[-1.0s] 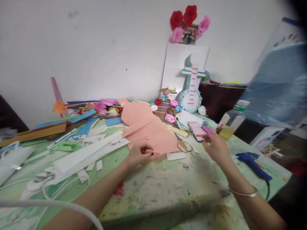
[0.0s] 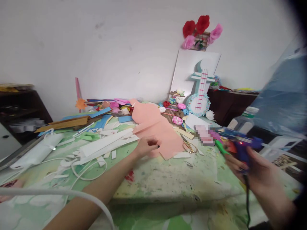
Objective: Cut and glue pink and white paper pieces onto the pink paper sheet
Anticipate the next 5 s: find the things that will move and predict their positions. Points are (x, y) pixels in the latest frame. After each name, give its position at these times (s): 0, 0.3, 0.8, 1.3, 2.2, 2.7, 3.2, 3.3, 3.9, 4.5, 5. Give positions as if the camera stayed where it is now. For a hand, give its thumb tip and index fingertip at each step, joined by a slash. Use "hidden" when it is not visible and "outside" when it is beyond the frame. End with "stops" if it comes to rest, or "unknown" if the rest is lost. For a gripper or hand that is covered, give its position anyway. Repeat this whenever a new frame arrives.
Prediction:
blue hot glue gun: (211, 137) (194, 127) (176, 133) (176, 131) (181, 135) (176, 136) (171, 139) (171, 139) (172, 139) (181, 126) (179, 135)
small pink paper piece: (157, 143) (157, 141) (163, 146) (165, 146) (168, 147) (165, 149) (164, 151) (164, 151) (165, 151) (163, 151) (160, 144)
left hand: (160, 147)/(159, 146) (160, 145)/(158, 144) (166, 148)/(165, 149) (163, 148)/(163, 145) (165, 148)/(168, 146) (163, 150)/(166, 149) (163, 153)/(164, 153) (163, 153)/(164, 153) (163, 152)/(165, 153) (163, 152)/(160, 150) (158, 145)/(156, 145)

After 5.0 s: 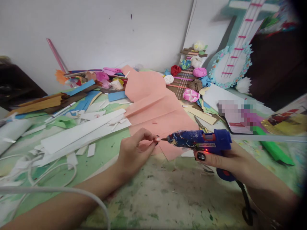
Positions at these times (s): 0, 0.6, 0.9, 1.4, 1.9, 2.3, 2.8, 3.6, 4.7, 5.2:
blue hot glue gun: (204, 141) (208, 133) (207, 133) (200, 142) stops
left hand: (155, 140)/(151, 142) (156, 145)/(160, 144) (157, 146)/(157, 147) (153, 143)/(154, 142) stops
right hand: (195, 156)/(186, 148) (197, 143)/(200, 148) (197, 144)/(199, 148) (190, 158)/(177, 142) (190, 163)/(176, 144) (189, 163)/(175, 145) (190, 164)/(178, 149) (190, 163)/(177, 147) (190, 162)/(177, 144) (189, 157)/(179, 145)

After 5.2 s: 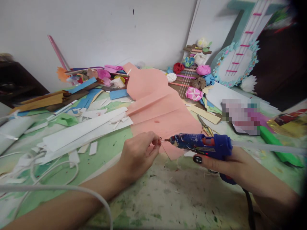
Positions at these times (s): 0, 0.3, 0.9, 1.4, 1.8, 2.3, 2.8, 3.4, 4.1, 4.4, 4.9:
blue hot glue gun: (205, 144) (208, 143) (217, 118) (207, 130) stops
small pink paper piece: (160, 140) (160, 139) (160, 137) (161, 137) (169, 145) (171, 148) (173, 149) stops
left hand: (156, 142)/(159, 142) (156, 143)/(156, 150) (157, 140)/(158, 142) (160, 139)/(161, 140) (167, 148)/(168, 145) (169, 153)/(170, 149) (168, 155)/(172, 152) (166, 156)/(172, 155) (165, 153)/(172, 158) stops
right hand: (194, 157)/(183, 145) (197, 156)/(187, 146) (205, 133)/(216, 129) (201, 138)/(216, 133) (182, 148)/(180, 147) (175, 153)/(176, 151) (178, 154)/(177, 153) (178, 155)/(179, 156) (176, 155)/(175, 156) (174, 153)/(174, 151) (176, 154)/(177, 155)

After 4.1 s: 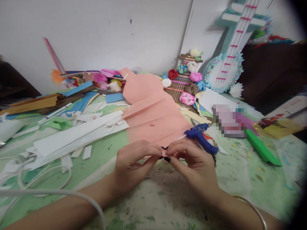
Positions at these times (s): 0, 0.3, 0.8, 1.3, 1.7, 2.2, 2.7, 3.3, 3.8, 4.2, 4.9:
left hand: (159, 155)/(164, 159) (159, 154)/(163, 156) (159, 155)/(163, 158) (159, 156)/(166, 160) (156, 158)/(158, 146) (160, 153)/(158, 149) (161, 155)/(159, 150) (160, 156)/(159, 154) (161, 155)/(161, 155) (159, 155)/(159, 153) (162, 156)/(165, 155)
right hand: (169, 157)/(167, 157) (168, 155)/(167, 153) (169, 156)/(170, 157) (169, 156)/(169, 158) (172, 155)/(175, 156) (169, 154)/(173, 155) (170, 156)/(171, 154) (171, 156)/(169, 156) (172, 156)/(169, 156) (172, 156)/(169, 160) (172, 157)/(167, 157)

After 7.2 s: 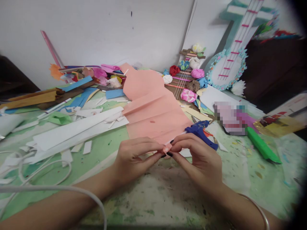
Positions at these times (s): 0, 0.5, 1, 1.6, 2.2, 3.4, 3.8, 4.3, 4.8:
blue hot glue gun: (199, 130) (199, 130) (199, 130) (199, 130) (199, 130) (196, 126) (190, 129) (193, 131) (193, 131)
small pink paper piece: (167, 148) (166, 148) (166, 148) (167, 149) (157, 142) (161, 144) (162, 150) (163, 155) (159, 154)
left hand: (163, 152)/(170, 151) (163, 152)/(169, 151) (161, 152)/(168, 151) (162, 152)/(169, 151) (156, 144)/(160, 143) (158, 148)/(158, 141) (163, 152)/(165, 152) (164, 159)/(163, 159) (159, 158)/(157, 158)
right hand: (173, 151)/(171, 153) (172, 151)/(170, 151) (172, 151)/(170, 153) (171, 152)/(171, 155) (194, 135)/(208, 129) (198, 136)/(204, 129) (193, 134)/(192, 133) (170, 154)/(166, 157) (163, 153)/(161, 158)

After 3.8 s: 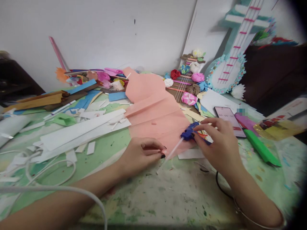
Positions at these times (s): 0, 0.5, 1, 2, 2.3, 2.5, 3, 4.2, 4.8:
small pink paper piece: (164, 151) (165, 157) (160, 155) stops
left hand: (164, 154)/(166, 154) (165, 160)/(164, 160) (161, 159)/(159, 160) (156, 156)/(153, 160) (154, 160)/(156, 162) (157, 157)/(154, 161) (157, 155)/(154, 163) (158, 156)/(156, 161) (159, 158)/(159, 158)
right hand: (194, 136)/(193, 135) (171, 155)/(167, 158) (164, 155)/(162, 159) (162, 156)/(159, 159) (162, 156)/(159, 159) (163, 156)/(159, 158) (164, 157)/(159, 161) (163, 157)/(161, 159) (165, 158)/(161, 160)

